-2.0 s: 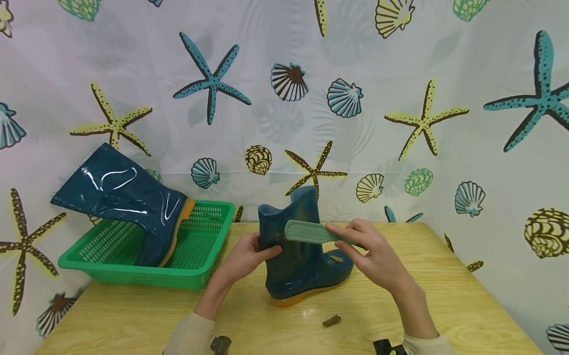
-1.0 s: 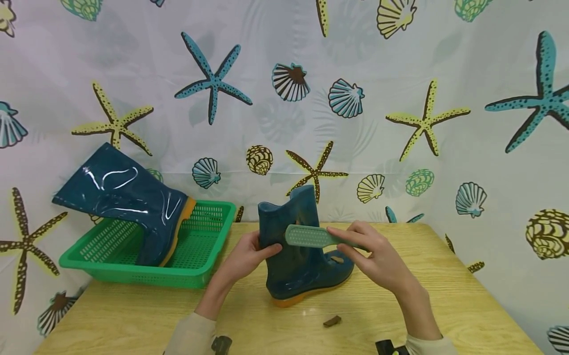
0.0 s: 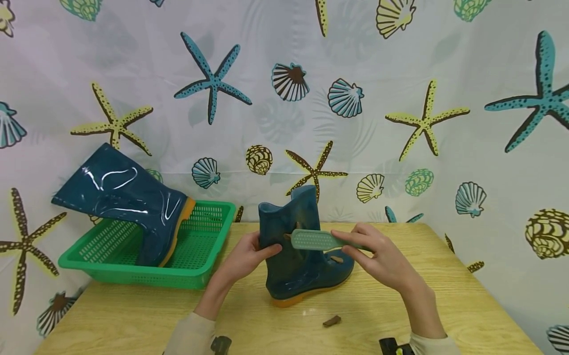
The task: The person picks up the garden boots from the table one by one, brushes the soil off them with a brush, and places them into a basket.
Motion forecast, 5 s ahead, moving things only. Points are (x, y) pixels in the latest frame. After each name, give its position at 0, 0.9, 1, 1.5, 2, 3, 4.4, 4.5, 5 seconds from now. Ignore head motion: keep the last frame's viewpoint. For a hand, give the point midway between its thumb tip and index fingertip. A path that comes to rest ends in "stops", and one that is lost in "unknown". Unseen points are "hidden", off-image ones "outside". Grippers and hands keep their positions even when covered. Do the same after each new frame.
pale green scrub brush: (330, 242) (325, 244) (326, 244) (317, 243) (323, 249) (334, 240) (332, 236) (334, 235) (344, 237)
right hand: (337, 239) (333, 243) (333, 242) (325, 243) (331, 246) (341, 238) (340, 236) (341, 237) (350, 236)

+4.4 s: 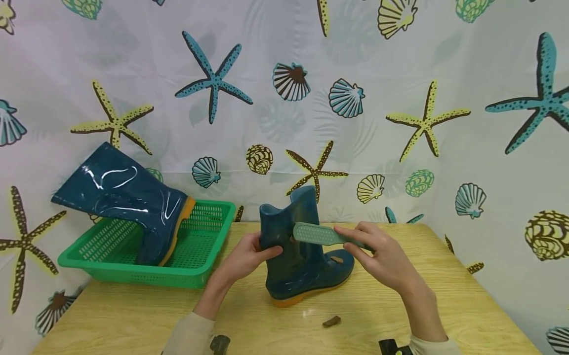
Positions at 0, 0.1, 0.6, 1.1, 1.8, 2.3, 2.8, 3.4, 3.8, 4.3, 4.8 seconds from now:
pale green scrub brush: (333, 236) (334, 236) (345, 237) (338, 229) (353, 221) (354, 232) (354, 244) (352, 257) (358, 256) (353, 253) (366, 255)
right hand: (340, 236) (341, 237) (350, 237) (345, 231) (357, 224) (358, 231) (357, 243) (355, 254) (362, 255) (358, 251) (369, 254)

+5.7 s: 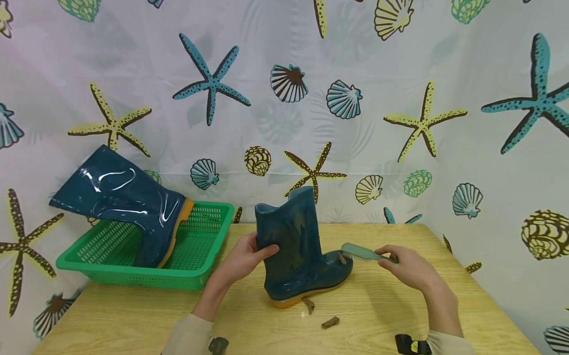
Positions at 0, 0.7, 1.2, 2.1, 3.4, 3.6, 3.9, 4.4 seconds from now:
blue rubber garden boot: (296, 256) (297, 257) (298, 257) (311, 269) (313, 254) (309, 254) (303, 252) (300, 253)
pale green scrub brush: (368, 254) (344, 236) (352, 231) (356, 242) (362, 239) (363, 239) (358, 242) (347, 247)
left hand: (283, 237) (284, 241) (282, 240) (301, 270) (314, 269) (310, 253) (308, 242) (312, 242)
right hand: (372, 253) (348, 236) (352, 231) (357, 238) (359, 236) (359, 237) (357, 239) (349, 245)

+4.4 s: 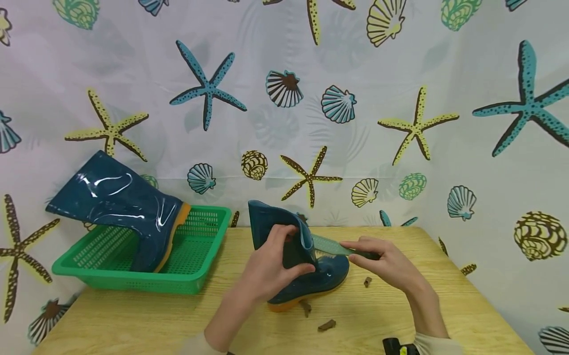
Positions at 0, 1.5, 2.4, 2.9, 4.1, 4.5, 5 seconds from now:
blue rubber garden boot: (295, 255) (282, 260) (268, 267) stops
pale green scrub brush: (342, 249) (342, 239) (337, 241) (340, 232) (326, 229) (322, 237) (325, 231)
left hand: (307, 245) (265, 212) (261, 217) (267, 219) (272, 227) stops
right hand: (344, 247) (346, 239) (344, 240) (347, 235) (333, 231) stops

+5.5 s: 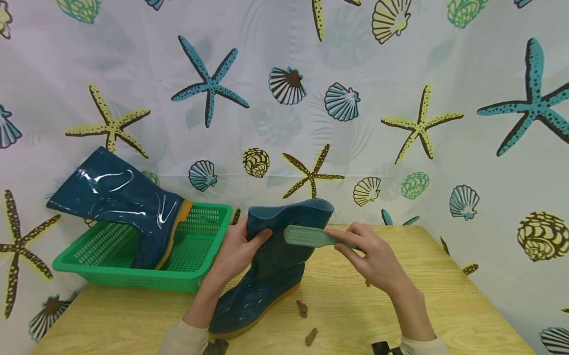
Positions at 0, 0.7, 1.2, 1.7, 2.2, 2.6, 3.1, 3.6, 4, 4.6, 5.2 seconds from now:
blue rubber garden boot: (274, 266) (274, 267) (273, 265) (274, 266) (272, 265) (273, 266) (273, 264) (274, 262) (272, 251) (257, 211) (190, 185)
pale green scrub brush: (324, 238) (326, 235) (325, 241) (325, 240) (325, 245) (329, 234) (332, 232) (333, 232) stops
left hand: (273, 222) (273, 222) (271, 220) (273, 222) (272, 221) (273, 242) (267, 259) (267, 255) (268, 246) (251, 222) (202, 205)
right hand: (332, 238) (334, 236) (333, 241) (333, 240) (332, 242) (336, 235) (339, 234) stops

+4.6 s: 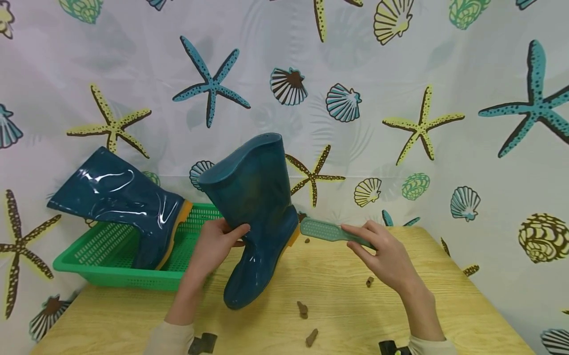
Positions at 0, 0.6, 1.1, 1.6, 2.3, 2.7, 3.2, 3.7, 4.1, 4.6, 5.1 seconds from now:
blue rubber garden boot: (258, 212) (191, 186) (130, 191) (111, 201) (140, 195) (178, 207) (184, 224) (195, 238) (204, 249) (216, 254) (221, 255)
left hand: (253, 223) (203, 205) (157, 197) (139, 202) (149, 209) (175, 216) (175, 221) unknown

